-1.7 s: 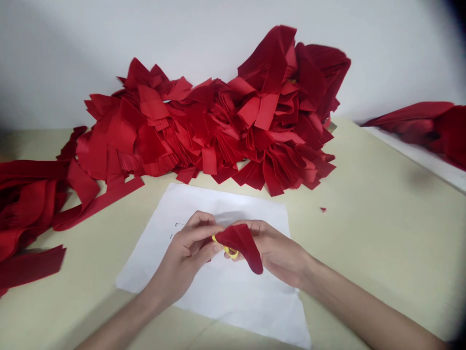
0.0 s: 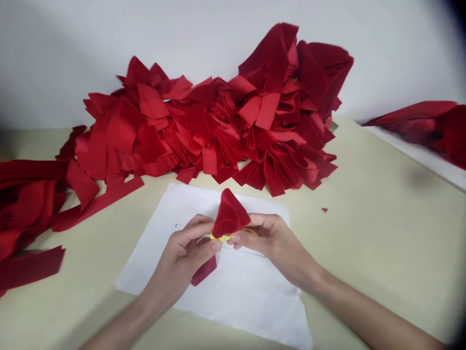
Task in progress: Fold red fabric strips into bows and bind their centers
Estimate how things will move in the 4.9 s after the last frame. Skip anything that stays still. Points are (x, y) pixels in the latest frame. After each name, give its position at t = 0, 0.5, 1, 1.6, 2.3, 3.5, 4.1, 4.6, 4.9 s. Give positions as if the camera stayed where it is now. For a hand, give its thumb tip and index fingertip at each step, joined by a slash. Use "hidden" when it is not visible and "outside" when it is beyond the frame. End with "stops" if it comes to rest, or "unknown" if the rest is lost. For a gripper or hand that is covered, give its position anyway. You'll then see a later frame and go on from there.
folded dark red fabric strip: (220, 233) (219, 235) (217, 237) (220, 241) (219, 241) (229, 263) (217, 244) (219, 243) (221, 242)
thin yellow ribbon: (225, 238) (230, 232) (229, 231) (228, 232) (229, 234) (231, 255) (223, 236) stops
left hand: (223, 239)/(234, 233) (224, 237)/(234, 227) (223, 233)/(228, 228) (220, 240)/(223, 241) (220, 238)/(221, 243) (235, 274)/(231, 256) (222, 246)/(215, 240) (226, 242)/(220, 243) (227, 247)/(222, 237)
right hand: (231, 237)/(230, 236) (235, 228)/(234, 225) (236, 230)/(242, 222) (231, 232)/(233, 227) (227, 235)/(231, 231) (246, 214)/(245, 206) (250, 209)/(256, 206) (231, 244)/(223, 241) (235, 240)/(228, 244)

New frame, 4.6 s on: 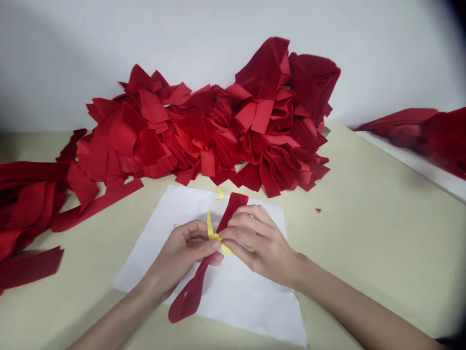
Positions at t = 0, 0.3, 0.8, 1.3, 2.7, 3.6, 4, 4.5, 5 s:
thin yellow ribbon: (215, 237) (217, 236) (218, 235) (220, 237) (216, 240) (222, 236) (221, 222) (227, 228) (257, 200)
left hand: (223, 240)/(217, 241) (223, 245)/(219, 236) (222, 239)/(218, 235) (222, 243)/(218, 236) (223, 245)/(217, 233) (221, 247)/(219, 234) (215, 234)/(212, 228) (218, 239)/(212, 216) (219, 247)/(221, 238)
right hand: (228, 242)/(220, 239) (231, 238)/(224, 242) (230, 235)/(225, 237) (236, 228)/(235, 234) (225, 251)/(217, 250) (254, 197)/(253, 207) (261, 193)/(264, 202) (270, 183)/(272, 191) (303, 170)/(305, 175)

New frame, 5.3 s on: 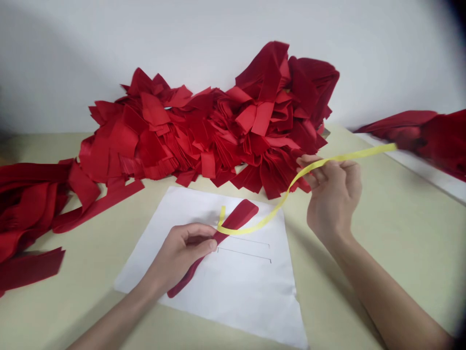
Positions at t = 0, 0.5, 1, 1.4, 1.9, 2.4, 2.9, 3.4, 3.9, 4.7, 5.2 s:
folded dark red fabric strip: (216, 240) (209, 235) (209, 234) (208, 233) (212, 236) (220, 243) (233, 246) (214, 243) (220, 252) (220, 254) (211, 256)
thin yellow ribbon: (290, 190) (328, 167) (370, 169) (318, 191) (329, 192) stops
left hand: (218, 242)/(219, 238) (212, 232)/(216, 234) (213, 231)/(218, 234) (212, 230)/(217, 235) (215, 230)/(220, 235) (223, 239)/(213, 234) (227, 238)/(225, 245) (213, 234)/(220, 224) (216, 228)/(225, 227) (218, 232)/(227, 227) (215, 232)/(208, 248)
right hand: (328, 163)/(334, 168) (376, 156)/(382, 159) (402, 155)/(410, 155) (309, 160)/(306, 163) (225, 234)/(221, 235) (224, 242)/(227, 251) (230, 239)/(230, 246) (225, 227)/(220, 231) (223, 226)/(226, 231) (220, 232)/(225, 232) (230, 220)/(227, 222)

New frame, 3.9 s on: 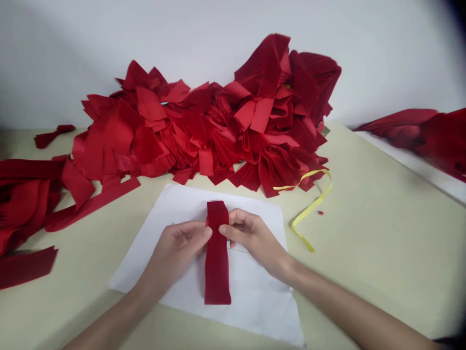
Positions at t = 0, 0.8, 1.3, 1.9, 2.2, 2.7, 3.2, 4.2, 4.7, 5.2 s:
folded dark red fabric strip: (217, 251) (217, 253) (207, 256) (150, 230) (202, 219) (201, 232) (219, 232) (219, 227) (219, 230) (220, 235)
white paper with measuring lines: (213, 262) (213, 262) (213, 262) (234, 277) (233, 277) (236, 275) (242, 273) (222, 271) stops
left hand: (213, 227)/(222, 225) (215, 231)/(224, 226) (211, 231)/(204, 247) (157, 213)/(159, 218) (179, 228)/(196, 216) (199, 243)/(214, 236) (226, 248)/(234, 238) (155, 247)/(172, 208) (179, 222)/(179, 212) (180, 230)/(179, 218)
right hand: (220, 225)/(223, 230) (217, 230)/(223, 231) (227, 218)/(225, 220) (245, 232)/(231, 217) (242, 233)/(229, 217) (242, 225)/(236, 211) (248, 216)/(244, 206) (259, 222)/(274, 227) (259, 221)/(275, 230) (263, 223)/(279, 230)

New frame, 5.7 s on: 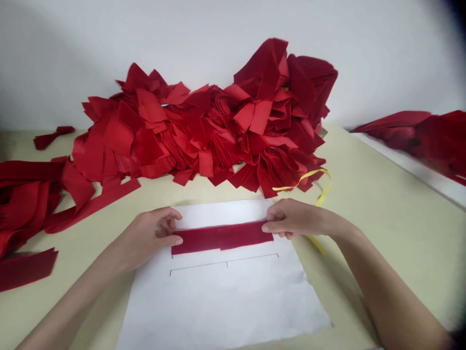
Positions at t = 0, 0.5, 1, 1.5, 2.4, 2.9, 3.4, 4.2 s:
left hand: (182, 235)/(180, 223) (183, 235)/(180, 225) (183, 233)/(181, 224) (183, 234)/(180, 225) (182, 234)/(181, 227) (183, 234)/(181, 228) (182, 235)/(182, 229) (208, 254)/(223, 262)
right hand: (265, 228)/(283, 233) (263, 227)/(280, 233) (263, 225)/(280, 232) (263, 227)/(283, 233) (261, 225)/(281, 235) (253, 206)/(252, 211) (225, 225)/(222, 229) (227, 225)/(223, 226)

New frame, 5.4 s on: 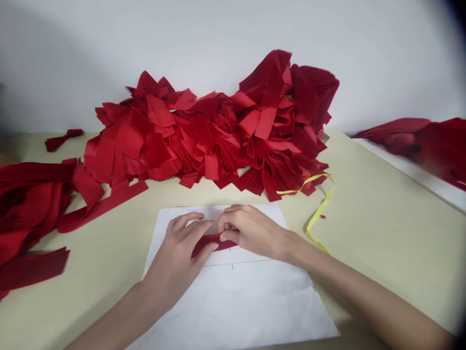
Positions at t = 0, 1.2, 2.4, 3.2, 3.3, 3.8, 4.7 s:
folded dark red fabric strip: (224, 241) hidden (346, 204) (366, 207) stops
long red fabric strip: (95, 211) (95, 211) (95, 211) (114, 195) (165, 226) (216, 215) (226, 207)
left hand: (211, 239)/(216, 226) (201, 235)/(210, 226) (202, 237)/(215, 228) (152, 196)/(149, 198) (193, 214)/(190, 217) (169, 231)/(151, 236) (208, 229)/(209, 232)

